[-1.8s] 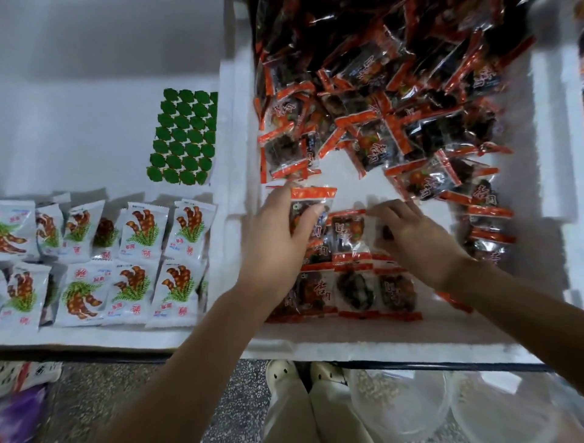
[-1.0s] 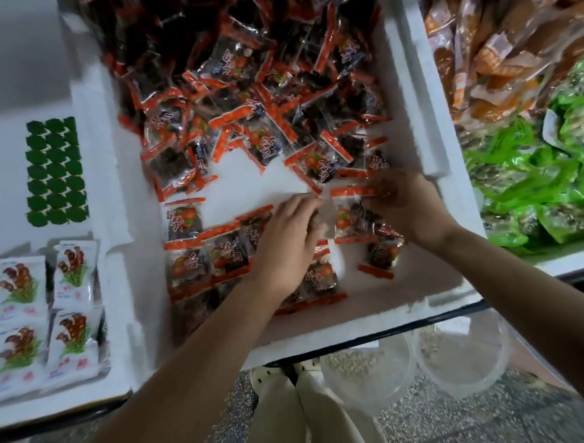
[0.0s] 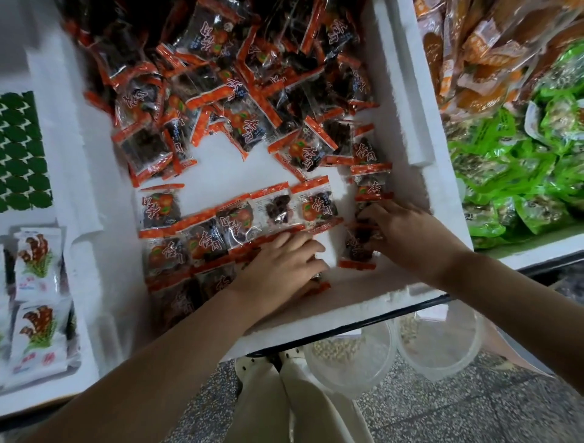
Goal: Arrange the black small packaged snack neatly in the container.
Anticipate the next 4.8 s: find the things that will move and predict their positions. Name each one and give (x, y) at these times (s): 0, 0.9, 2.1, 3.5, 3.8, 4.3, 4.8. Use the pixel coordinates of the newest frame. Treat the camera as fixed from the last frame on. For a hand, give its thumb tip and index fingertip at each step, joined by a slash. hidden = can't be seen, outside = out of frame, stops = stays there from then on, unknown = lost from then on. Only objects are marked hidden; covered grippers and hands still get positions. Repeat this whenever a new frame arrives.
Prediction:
black snack packet with orange edges: (359, 245) (332, 261) (332, 261) (371, 254) (369, 248) stops
black snack packet with orange edges: (371, 185) (371, 185) (359, 199) (361, 196) (359, 198) (342, 200) (345, 197)
left hand: (303, 266)/(320, 265) (298, 260)/(302, 231) (318, 231)/(322, 212) (319, 238)/(320, 211) (318, 213)/(319, 186) (308, 159)/(295, 139) (301, 165)/(289, 163)
right hand: (374, 247)/(364, 220) (326, 224)/(320, 181) (366, 175)/(343, 170) (376, 244)/(341, 230) (374, 206)/(361, 172) (352, 213)/(333, 179) (365, 164)/(360, 122)

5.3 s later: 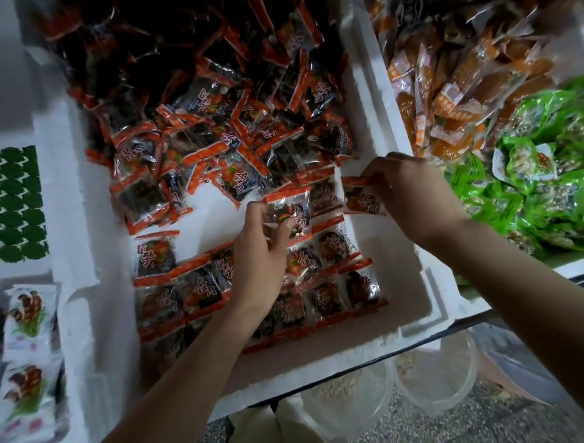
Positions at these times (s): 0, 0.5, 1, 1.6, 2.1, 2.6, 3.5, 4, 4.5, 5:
black snack packet with orange edges: (363, 196) (381, 287) (379, 282) stops
black snack packet with orange edges: (287, 212) (321, 241) (350, 226) (362, 233) (355, 234) stops
black snack packet with orange edges: (324, 194) (324, 194) (324, 194) (324, 194) (324, 194) (319, 190) (320, 182) (249, 260) (201, 278) (156, 363)
black snack packet with orange edges: hidden hidden hidden hidden hidden hidden (250, 192) (216, 245) (113, 273) (72, 317)
left hand: (294, 217)/(282, 215) (320, 245)/(307, 245) (350, 226)/(340, 230) (352, 249)/(350, 227) (318, 217)/(311, 198) (279, 158)/(244, 139) (230, 165)/(244, 178) (207, 224)/(229, 226) (109, 269)/(113, 252) (63, 321)/(72, 304)
right hand: (372, 182)/(361, 178) (392, 268)/(389, 274) (391, 255)/(382, 218) (398, 250)/(397, 207) (369, 226)/(358, 200) (313, 200)/(326, 175) (313, 183)/(310, 177) (248, 263)/(236, 256) (199, 271)/(202, 270) (143, 362)/(163, 326)

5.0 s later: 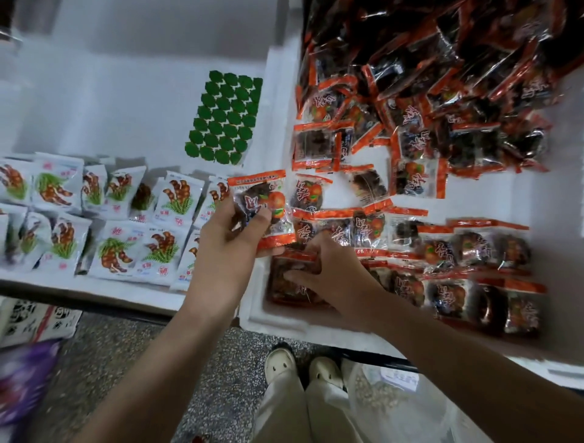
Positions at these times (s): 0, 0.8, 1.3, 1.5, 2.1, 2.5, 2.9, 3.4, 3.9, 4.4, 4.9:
black snack packet with orange edges: (308, 194) (308, 194) (308, 194) (308, 194) (327, 185) (344, 180) (341, 206) (346, 229) (408, 283) (413, 295) (414, 294)
black snack packet with orange edges: (263, 210) (362, 261) (329, 283) stops
black snack packet with orange edges: (367, 185) (367, 185) (367, 185) (367, 185) (375, 170) (405, 236) (377, 281) (373, 290) stops
left hand: (268, 208)/(274, 199) (315, 304)/(332, 271) (292, 309)/(309, 281) (319, 271)/(323, 250) (328, 198)/(320, 146) (355, 170)/(354, 158) (357, 196)/(358, 183) (360, 220)/(360, 215) (413, 259)/(407, 263) (376, 289)/(394, 261) (366, 255)/(375, 234)
right hand: (283, 273)/(302, 252) (362, 246)/(362, 248) (333, 265)/(332, 240) (351, 247)/(347, 221) (384, 176)/(378, 162) (398, 245)/(398, 225) (370, 271)/(369, 260) (370, 268)/(367, 238) (407, 274)/(406, 269) (414, 284)/(411, 248) (420, 254)/(412, 223)

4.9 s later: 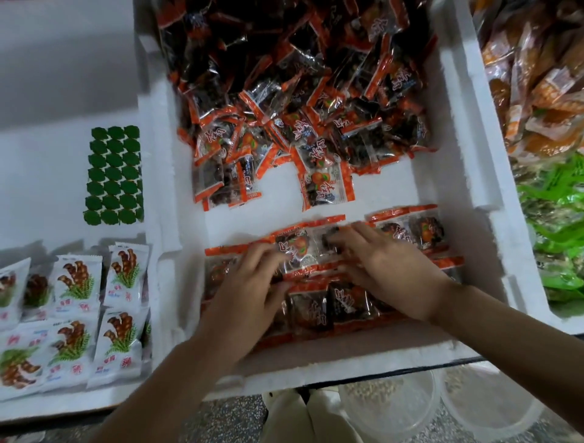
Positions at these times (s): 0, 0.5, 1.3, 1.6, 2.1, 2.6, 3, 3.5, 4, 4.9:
black snack packet with orange edges: (209, 178) (249, 193) (332, 225) (360, 238) (325, 247) (354, 266) (399, 244) (418, 280) (401, 297) (398, 295)
black snack packet with orange edges: (326, 185) (317, 191) (377, 236) (427, 222) (391, 296) (404, 294) (404, 294) hidden hidden hidden
black snack packet with orange edges: (240, 180) (245, 180) (272, 202) (272, 202) (272, 202) (272, 202) (272, 202) (272, 202) (272, 202) (273, 196)
left hand: (289, 281)/(294, 256) (231, 180)/(218, 146) (351, 219)/(354, 213) (384, 233)/(370, 228) (332, 234)/(324, 244) (365, 267)/(361, 237) (389, 235)/(384, 225) (384, 288)/(386, 260) (374, 295)/(380, 259) (285, 204)/(254, 168)
right hand: (340, 264)/(325, 235) (303, 205)/(311, 162) (361, 253)/(371, 233) (422, 218)/(410, 216) (379, 286)/(368, 267) (389, 243)/(380, 221) (416, 239)/(417, 234) (413, 263)/(401, 252) (394, 277)/(369, 257) (315, 200)/(324, 179)

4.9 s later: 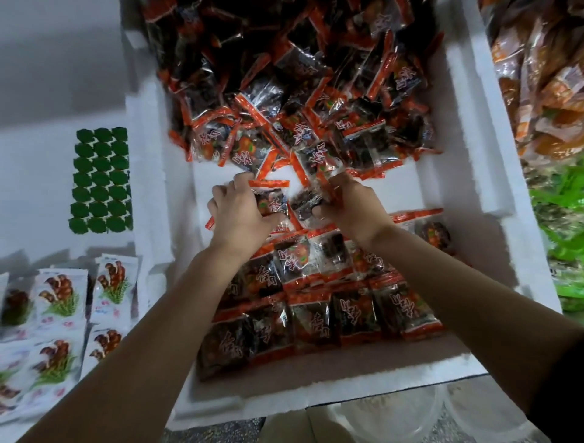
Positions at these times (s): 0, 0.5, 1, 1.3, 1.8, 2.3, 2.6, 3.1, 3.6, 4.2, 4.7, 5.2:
black snack packet with orange edges: (271, 203) (248, 198) (188, 244) (111, 256) (122, 273) (129, 261) (132, 262) (159, 251) (188, 245) (286, 206) (285, 203) hidden
black snack packet with orange edges: (308, 206) (313, 204) (230, 262) (222, 271) (209, 289) (209, 289) (209, 289) (209, 289) (209, 289) hidden hidden hidden
black snack packet with orange edges: (228, 219) (228, 219) (228, 219) (228, 219) (228, 219) (220, 226) (212, 224) stops
black snack packet with orange edges: (250, 152) (250, 152) (250, 152) (250, 152) (250, 152) (250, 152) (250, 152) (254, 182) (251, 214) (254, 213) (257, 213) (248, 215)
left hand: (284, 210)/(251, 173) (258, 194)/(245, 182) (211, 237)/(196, 217) (127, 239)/(106, 226) (143, 254)/(124, 245) (144, 246)/(132, 231) (148, 246)/(133, 234) (171, 239)/(164, 229) (198, 231)/(192, 217) (265, 199)/(264, 173) (257, 226)/(257, 183) (302, 212)/(317, 173)
right hand: (316, 206)/(325, 184) (324, 181)/(331, 196) (235, 255)/(246, 244) (226, 257)/(230, 250) (220, 233)/(233, 206) (216, 213)/(224, 208) (220, 216)/(223, 207) (251, 203)/(266, 163) (264, 220)/(272, 235) (292, 209)/(303, 215) (296, 202)/(301, 170) (369, 156)/(398, 127)

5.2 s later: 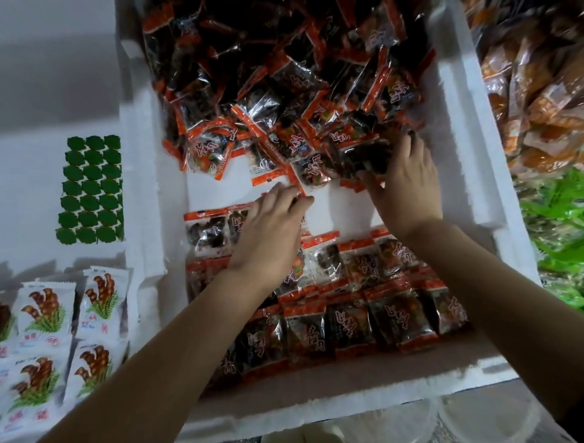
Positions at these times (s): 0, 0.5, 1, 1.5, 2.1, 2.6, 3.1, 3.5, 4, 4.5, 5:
black snack packet with orange edges: (367, 159) (366, 166) (325, 204) (327, 211) stops
black snack packet with orange edges: hidden hidden (359, 171) (359, 171) (368, 188) (346, 215) (360, 206) stops
black snack packet with orange edges: hidden hidden (412, 165) (412, 165) (412, 165) (412, 165) (432, 176) (407, 192) (402, 200) (391, 207) (391, 207)
black snack packet with orange edges: hidden hidden (349, 146) (349, 146) (349, 146) (349, 146) (349, 146) (349, 146) (349, 146) (349, 146) (366, 138)
left hand: (297, 222)/(313, 183) (316, 221)/(316, 183) (315, 232)/(324, 196) (319, 235)/(326, 193) (321, 236)/(328, 197) (319, 235)/(325, 196) (323, 230)/(324, 190) (338, 242)/(369, 213) (331, 235)/(367, 202) (337, 232)/(374, 198) (339, 227)/(377, 199)
right hand: (364, 167)/(392, 139) (357, 175)/(368, 159) (327, 207)/(326, 201) (375, 175)/(368, 150) (353, 204)/(366, 193) (334, 230)/(340, 191) (365, 198)/(384, 174) (393, 201)/(399, 173) (373, 204)/(392, 182) (379, 173)/(373, 142) (382, 127)/(384, 121)

